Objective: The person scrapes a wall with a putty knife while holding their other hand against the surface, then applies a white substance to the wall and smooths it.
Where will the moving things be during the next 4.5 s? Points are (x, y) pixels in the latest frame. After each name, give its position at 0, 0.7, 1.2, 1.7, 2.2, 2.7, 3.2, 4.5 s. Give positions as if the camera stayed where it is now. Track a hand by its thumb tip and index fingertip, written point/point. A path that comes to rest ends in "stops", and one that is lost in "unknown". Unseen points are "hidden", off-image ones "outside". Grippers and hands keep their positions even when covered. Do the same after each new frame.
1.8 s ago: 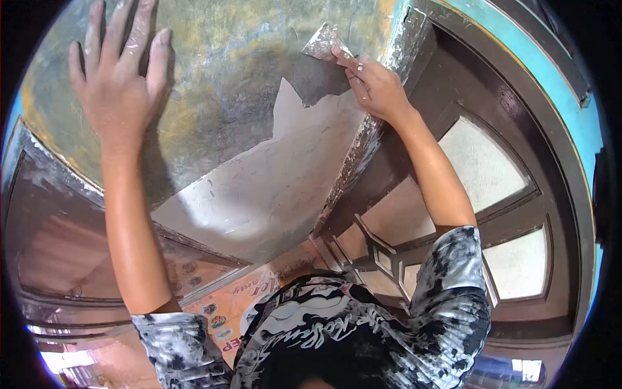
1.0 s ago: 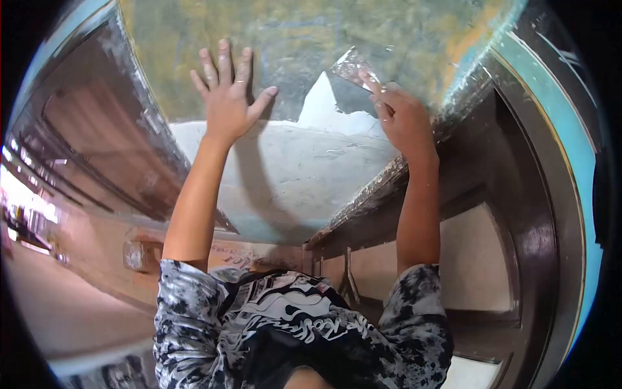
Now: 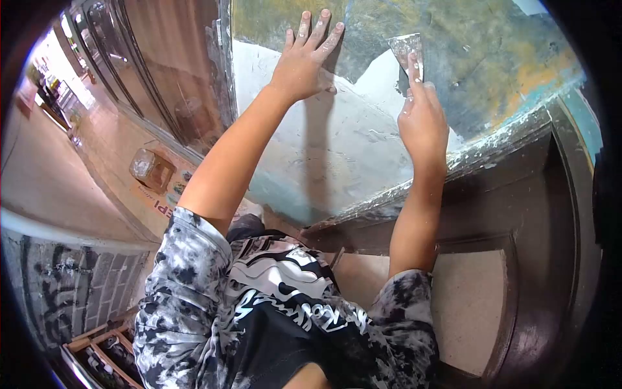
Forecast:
metal putty knife: (410, 60) (404, 73) (415, 86) (422, 91) (414, 100) (410, 102) (411, 99) (411, 93)
right hand: (409, 101)/(408, 59) (404, 108)/(405, 74) (418, 118)/(418, 86) (423, 116)/(423, 111) (410, 125)/(415, 92) (401, 124)/(409, 94) (402, 121)/(411, 89) (400, 114)/(411, 83)

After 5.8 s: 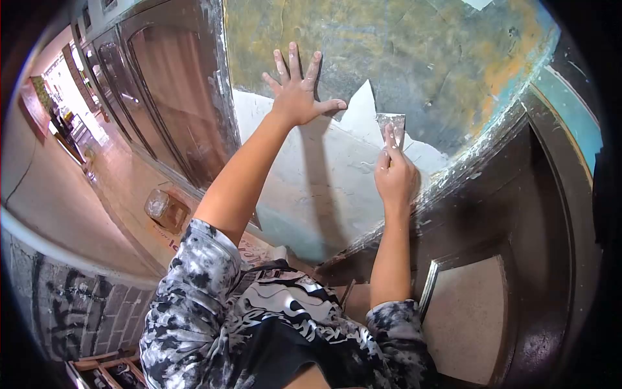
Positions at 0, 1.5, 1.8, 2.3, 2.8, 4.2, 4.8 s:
metal putty knife: (391, 132) (382, 101) (387, 126) (387, 136) (383, 125) (384, 136) (375, 100)
right hand: (387, 150)/(387, 127) (376, 118)/(376, 98) (380, 141)/(382, 118) (378, 153)/(382, 128) (374, 142)/(380, 116) (375, 155)/(380, 129) (366, 120)/(372, 93)

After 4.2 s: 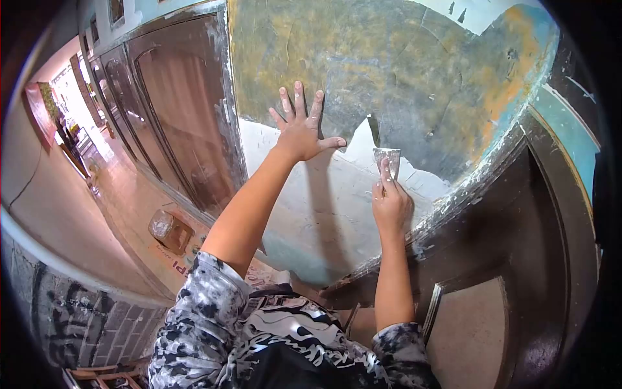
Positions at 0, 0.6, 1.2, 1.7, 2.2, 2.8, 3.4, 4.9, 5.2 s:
metal putty knife: (387, 165) (379, 131) (388, 169) (384, 161) (378, 140) (384, 166) (384, 166) (389, 168) (384, 163)
right hand: (378, 184)/(383, 159) (370, 151)/(375, 124) (383, 186)/(384, 162) (378, 178)/(379, 154) (372, 163)/(373, 134) (381, 184)/(380, 159) stops

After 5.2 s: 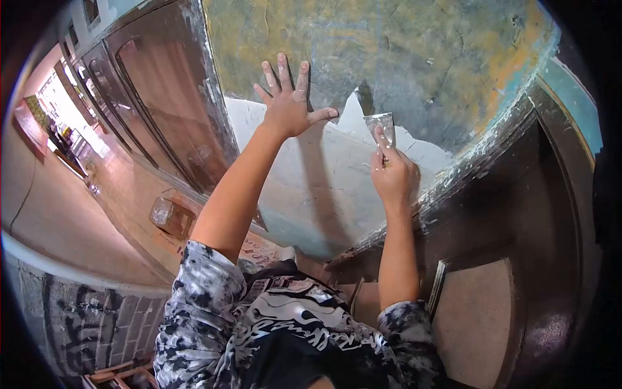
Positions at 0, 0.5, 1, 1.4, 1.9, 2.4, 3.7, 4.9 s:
metal putty knife: (381, 133) (367, 102) (376, 124) (379, 122) (373, 116) (348, 113) (307, 129) (323, 118)
right hand: (379, 153)/(376, 129) (368, 125)/(363, 99) (374, 143)/(372, 119) (378, 139)/(375, 115) (372, 135)/(367, 110) (355, 129)/(360, 103) unknown

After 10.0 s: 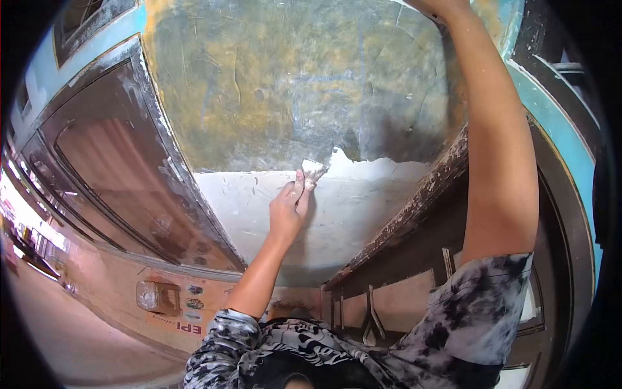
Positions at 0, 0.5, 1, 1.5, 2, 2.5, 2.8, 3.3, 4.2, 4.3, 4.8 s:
metal putty knife: (310, 175) (312, 171) (319, 161) (325, 154) (323, 160) (321, 164) (324, 162) (331, 161) (347, 160) (349, 160) (359, 160)
left hand: (309, 188)/(303, 165) (312, 184)/(305, 162) (316, 178)/(310, 155) (319, 173)/(313, 149) (318, 178)/(314, 154) (319, 180)/(314, 156) (320, 179)/(317, 153) (322, 177)/(323, 152) (329, 179)/(343, 154) (331, 180)/(346, 154) (340, 178)/(355, 153)

